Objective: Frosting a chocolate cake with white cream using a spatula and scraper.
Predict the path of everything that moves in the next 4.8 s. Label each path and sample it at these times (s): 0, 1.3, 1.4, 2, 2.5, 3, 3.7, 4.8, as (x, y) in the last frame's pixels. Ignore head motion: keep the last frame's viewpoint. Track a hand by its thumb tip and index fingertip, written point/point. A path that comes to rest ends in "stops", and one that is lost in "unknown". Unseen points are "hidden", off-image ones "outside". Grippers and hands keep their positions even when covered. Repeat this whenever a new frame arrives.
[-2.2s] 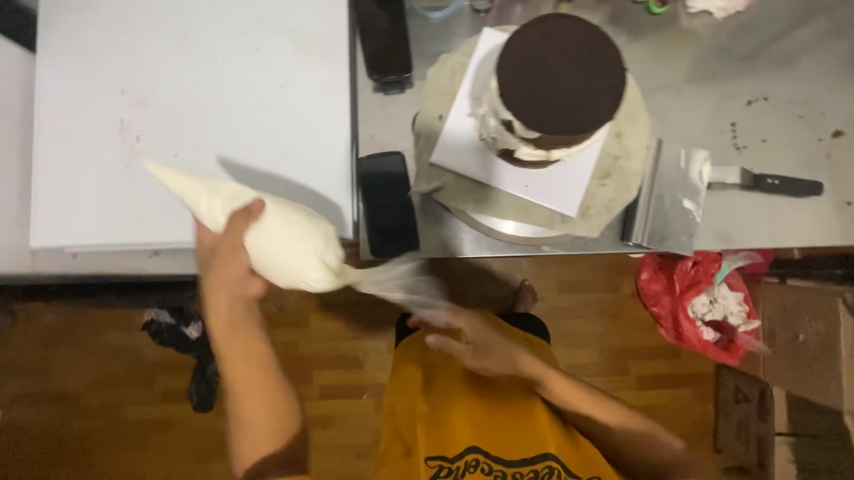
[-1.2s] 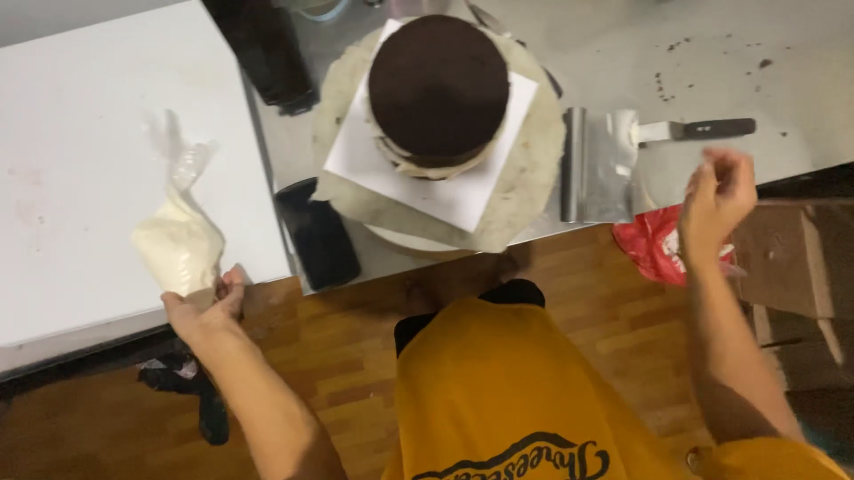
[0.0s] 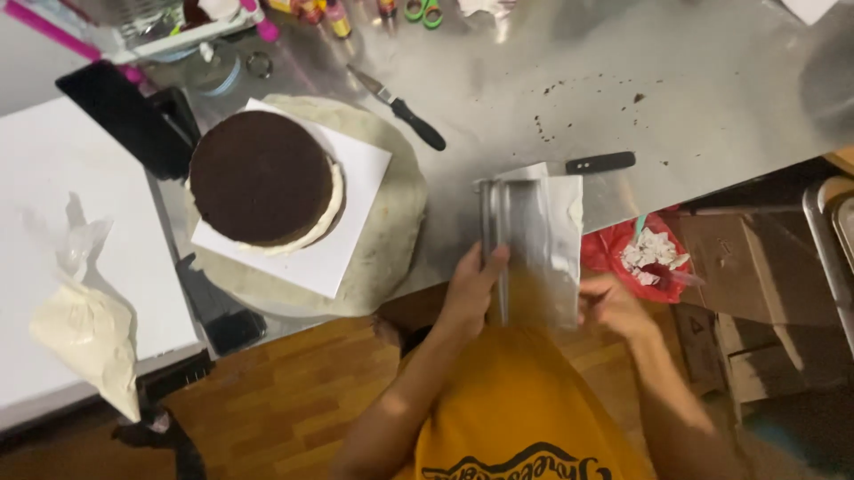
metal bench scraper: (534, 251) (247, 367) (262, 364) (253, 371) (243, 374) (252, 373) (233, 387) (270, 342)
offset spatula with black handle: (560, 168) (414, 258) (416, 258) (428, 255) (411, 270) (400, 262) (398, 245) (397, 246)
chocolate layer cake on white board: (267, 183) (267, 183) (285, 178) (312, 164) (307, 181) (302, 181) (282, 191) (321, 165)
round cake turntable with paper cover: (304, 227) (304, 227) (332, 233) (340, 225) (335, 231) (328, 232) (315, 241) (346, 220)
left hand: (498, 250)/(504, 247) (236, 352)/(254, 319) (230, 347)/(244, 312) (247, 329)/(262, 309) (243, 326)/(262, 315) (244, 353)/(263, 319) (232, 378)/(256, 331) (256, 350)/(265, 325)
right hand: (585, 292)/(563, 285) (438, 289)/(432, 264) (440, 284)/(431, 261) (455, 284)/(445, 258) (438, 296)/(426, 271) (426, 296)/(419, 271) (427, 279)/(424, 257) (430, 279)/(427, 254)

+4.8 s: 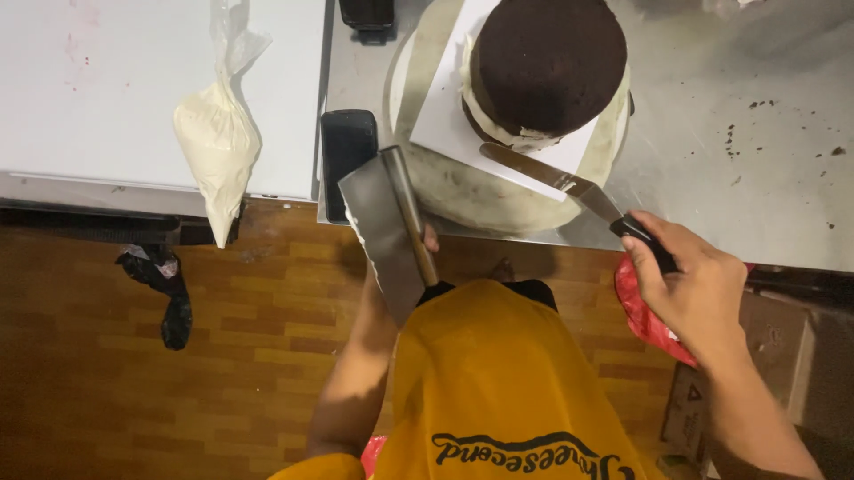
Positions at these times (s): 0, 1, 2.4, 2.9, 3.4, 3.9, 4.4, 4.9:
metal bench scraper: (387, 232) (394, 235) (384, 233) (394, 239) (401, 246) (388, 242) (398, 245) (410, 252)
offset spatula with black handle: (582, 191) (630, 132) (644, 106) (583, 159) (614, 131) (607, 160) (592, 148) (642, 100)
chocolate layer cake on white board: (542, 72) (533, 63) (528, 53) (532, 52) (527, 53) (524, 57) (521, 58) (517, 60)
left hand: (368, 233)/(384, 213) (357, 238)/(373, 220) (353, 243)/(369, 225) (358, 256)/(374, 237) (357, 255)/(373, 237) (362, 254)/(377, 236) stops
right hand: (629, 236)/(641, 210) (679, 177)/(688, 156) (691, 173)/(701, 150) (631, 195)/(641, 179) (662, 171)/(671, 149) (663, 198)/(670, 178) (635, 189)/(643, 168) (694, 164)/(702, 147)

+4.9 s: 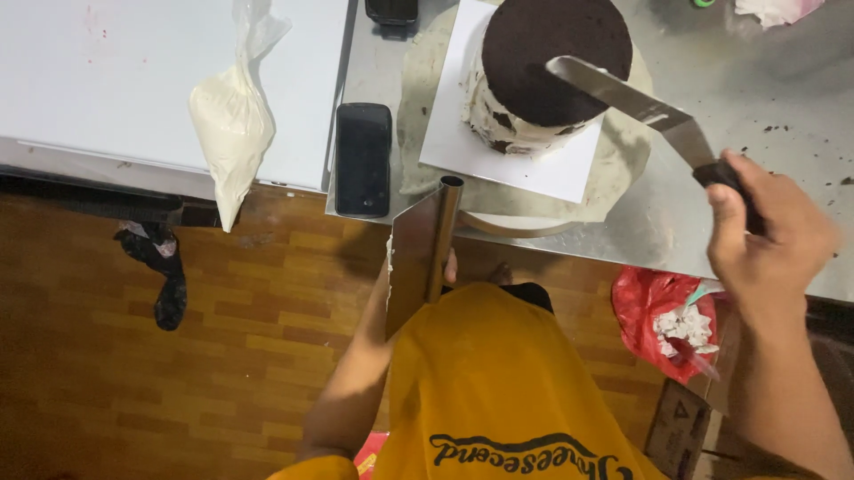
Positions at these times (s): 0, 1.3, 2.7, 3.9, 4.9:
metal bench scraper: (422, 253) (423, 256) (440, 259) (685, 280) (667, 154)
offset spatula with black handle: (670, 123) (595, 191) (524, 254) (744, 210) (744, 210)
left hand: (378, 253)/(393, 237) (395, 247)/(407, 233) (429, 210)/(451, 229) (621, 257)/(612, 247) (410, 159)/(418, 174)
right hand: (718, 190)/(727, 174) (642, 233)/(651, 213) (578, 268)/(573, 246) (656, 264)/(713, 241) (632, 210)/(657, 198)

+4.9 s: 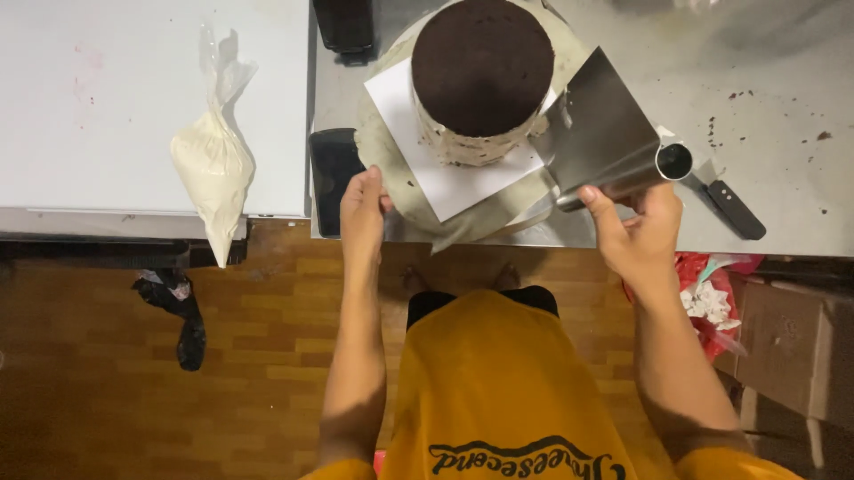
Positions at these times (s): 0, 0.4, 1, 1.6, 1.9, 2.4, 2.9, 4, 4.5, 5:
metal bench scraper: (608, 133) (579, 141) (586, 155) (590, 155) (593, 155) (601, 153) (592, 134) (575, 145) (566, 148) (564, 158)
chocolate layer cake on white board: (480, 81) (477, 84) (484, 89) (489, 96) (495, 98) (504, 93) (509, 92) (493, 81) (487, 83) (482, 98)
left hand: (376, 173)/(387, 187) (391, 190)/(403, 203) (407, 208)/(418, 212) (416, 221)/(433, 220) (414, 226)/(437, 226) (405, 220)/(425, 215) (426, 229)/(439, 243) (416, 226)/(435, 225) (421, 217)/(430, 218) (418, 232)/(432, 237)
right hand: (586, 191)/(607, 177) (560, 199)/(576, 186) (562, 211)/(578, 197) (568, 211)/(582, 200) (570, 208)/(577, 201) (572, 210)/(581, 203) (551, 193)/(579, 176) (536, 205)/(562, 183) (538, 210)/(561, 187) (539, 217)/(563, 196)

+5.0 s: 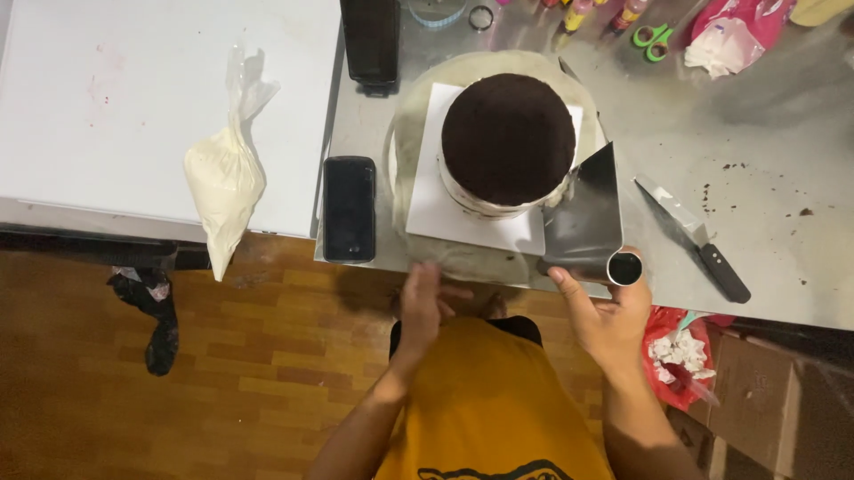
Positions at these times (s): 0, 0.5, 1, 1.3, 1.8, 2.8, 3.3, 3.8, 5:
metal bench scraper: (587, 220) (591, 226) (594, 231) (602, 233) (612, 222) (587, 218) (570, 227) (575, 233) (587, 237)
chocolate layer cake on white board: (507, 145) (512, 147) (524, 148) (529, 147) (533, 139) (519, 133) (504, 142) (507, 149) (529, 148)
left hand: (430, 266)/(443, 272) (432, 255)/(444, 262) (451, 268)/(459, 267) (447, 269)/(453, 274) (440, 266)/(452, 273) (444, 264)/(451, 261) (453, 269)/(460, 262) (443, 263)/(454, 271) (445, 258)/(455, 254)
right hand: (557, 272)/(583, 255) (560, 282)/(588, 264) (560, 284)/(591, 272) (565, 280)/(596, 265) (571, 270)/(591, 255) (543, 267)/(586, 249) (537, 276)/(577, 255) (543, 284)/(582, 262) (550, 288)/(586, 264)

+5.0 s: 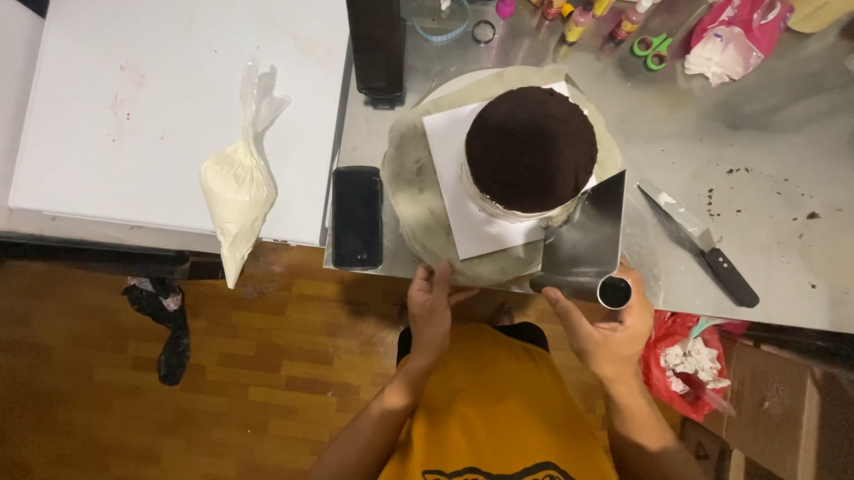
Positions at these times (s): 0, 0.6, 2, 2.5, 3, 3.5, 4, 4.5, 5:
metal bench scraper: (586, 241) (594, 232) (579, 213) (571, 222) (579, 234) (584, 243) (595, 240) (597, 233) (596, 224)
chocolate layer cake on white board: (528, 156) (534, 144) (516, 148) (510, 147) (518, 154) (522, 157) (535, 154) (540, 144) (535, 142)
left hand: (448, 264)/(458, 260) (456, 272)/(464, 269) (452, 276)/(459, 264) (447, 265)/(456, 268) (480, 279)/(485, 284) (456, 266)/(464, 267) (474, 277)/(483, 280) (464, 277)/(475, 272) (434, 261)/(449, 259)
right hand: (551, 293)/(585, 268) (560, 282)/(592, 272) (540, 269)/(574, 242) (544, 281)/(574, 258) (548, 288)/(581, 258) (552, 296)/(587, 272) (558, 289)/(595, 269) (561, 285)/(596, 266) (559, 276)/(596, 256)

